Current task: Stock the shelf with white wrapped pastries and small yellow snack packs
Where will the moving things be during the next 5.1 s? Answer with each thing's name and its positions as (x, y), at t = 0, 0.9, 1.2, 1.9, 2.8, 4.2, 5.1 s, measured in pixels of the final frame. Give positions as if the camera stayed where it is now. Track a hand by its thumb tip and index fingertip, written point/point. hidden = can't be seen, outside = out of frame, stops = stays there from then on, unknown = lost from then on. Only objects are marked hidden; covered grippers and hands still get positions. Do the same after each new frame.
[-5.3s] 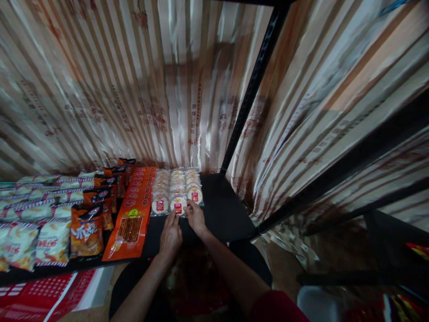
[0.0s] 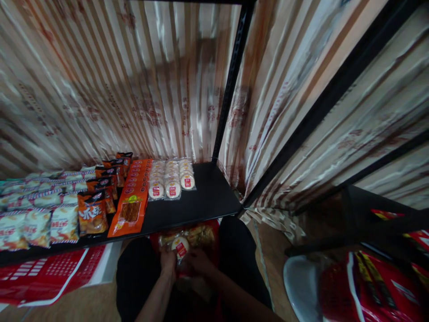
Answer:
white wrapped round pastry with red label: (180, 248) (183, 247) (186, 239) (189, 218) (191, 201) (189, 187) (189, 188)
left hand: (176, 249)/(169, 241) (178, 249)/(173, 235) (179, 238)/(176, 232) (181, 222)/(177, 213) (185, 209)/(185, 200) (188, 204)/(192, 196) (187, 208)/(192, 199)
right hand: (186, 259)/(184, 263) (190, 246)/(188, 243) (193, 238)/(191, 236) (196, 216)/(194, 213) (199, 202)/(197, 195) (195, 189)/(195, 183) (194, 189)/(195, 182)

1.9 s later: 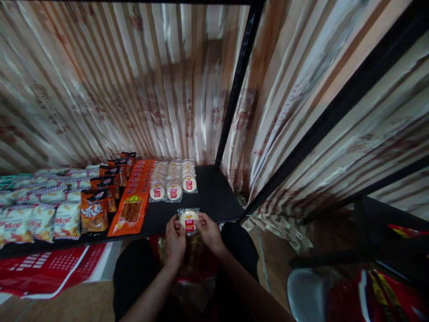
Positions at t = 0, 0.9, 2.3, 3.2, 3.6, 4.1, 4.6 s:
white wrapped round pastry with red label: (189, 222) (192, 204) (191, 190) stops
left hand: (180, 226)/(177, 216) (185, 213)/(185, 203) (188, 207)/(193, 199) stops
right hand: (196, 221)/(194, 217) (199, 206)/(198, 199) (197, 192)/(196, 186) stops

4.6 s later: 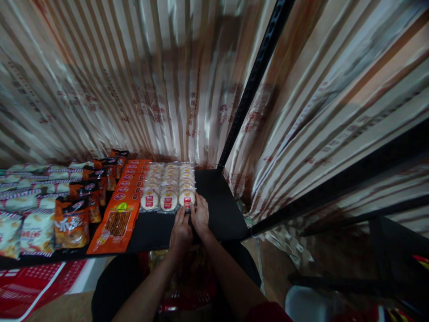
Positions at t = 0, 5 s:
left hand: (185, 224)/(190, 213) (165, 270)/(163, 262)

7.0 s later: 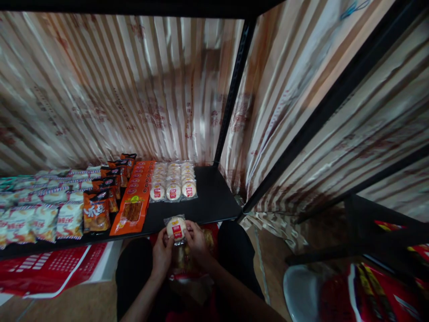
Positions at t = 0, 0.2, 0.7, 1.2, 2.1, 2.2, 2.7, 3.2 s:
white wrapped round pastry with red label: (176, 229) (177, 224) (178, 214) (176, 207) (175, 200) stops
left hand: (173, 234)/(170, 230) (172, 229)/(170, 226) (169, 217)/(169, 211) (168, 210)/(167, 205) (168, 203)/(167, 198) (168, 203)/(167, 198) (168, 203)/(165, 197) (170, 204)/(171, 199)
right hand: (186, 230)/(183, 225) (185, 225)/(182, 219) (185, 217)/(182, 210) (183, 212)/(181, 202) (181, 207)/(181, 194) (181, 207)/(181, 195) stops

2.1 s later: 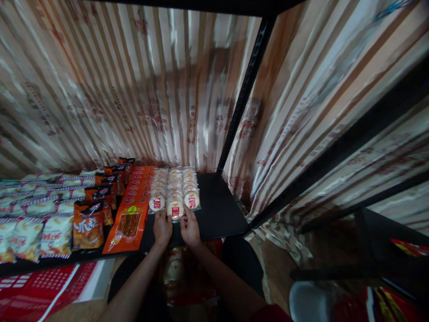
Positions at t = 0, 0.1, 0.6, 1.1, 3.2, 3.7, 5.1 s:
white wrapped round pastry with red label: hidden hidden hidden hidden (172, 261) (173, 257) (178, 268)
left hand: (168, 216)/(167, 210) (168, 216)/(167, 209) (168, 215)/(165, 208) (170, 217)/(171, 211) (174, 278)/(175, 274) (180, 278)/(178, 264) (174, 266)/(177, 266)
right hand: (183, 220)/(183, 206) (183, 221)/(182, 206) (184, 221)/(182, 207) (184, 220)/(181, 209) (176, 273)/(174, 268) (182, 264)/(181, 255) (188, 273)/(186, 263)

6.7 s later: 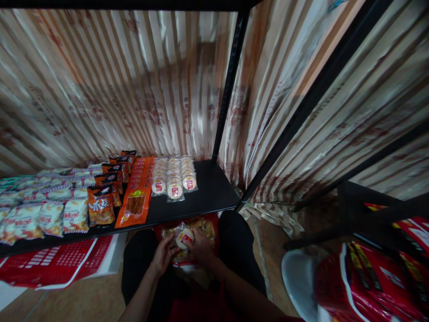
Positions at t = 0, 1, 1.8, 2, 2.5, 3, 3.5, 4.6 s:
white wrapped round pastry with red label: (185, 238) (170, 224) (162, 204) (160, 201) (158, 194) (157, 191) stops
left hand: (173, 236)/(176, 234) (165, 221)/(163, 219) (160, 217)/(161, 205) (161, 218)/(163, 203) (163, 212)/(163, 198) (164, 206)/(163, 197) (164, 207)/(164, 195) (164, 203)/(166, 194)
right hand: (186, 241)/(188, 235) (177, 226)/(177, 226) (168, 207)/(168, 211) (166, 204)/(166, 207) (165, 198)/(165, 193) (165, 197)/(163, 190) (174, 201)/(168, 192) (178, 202)/(173, 193)

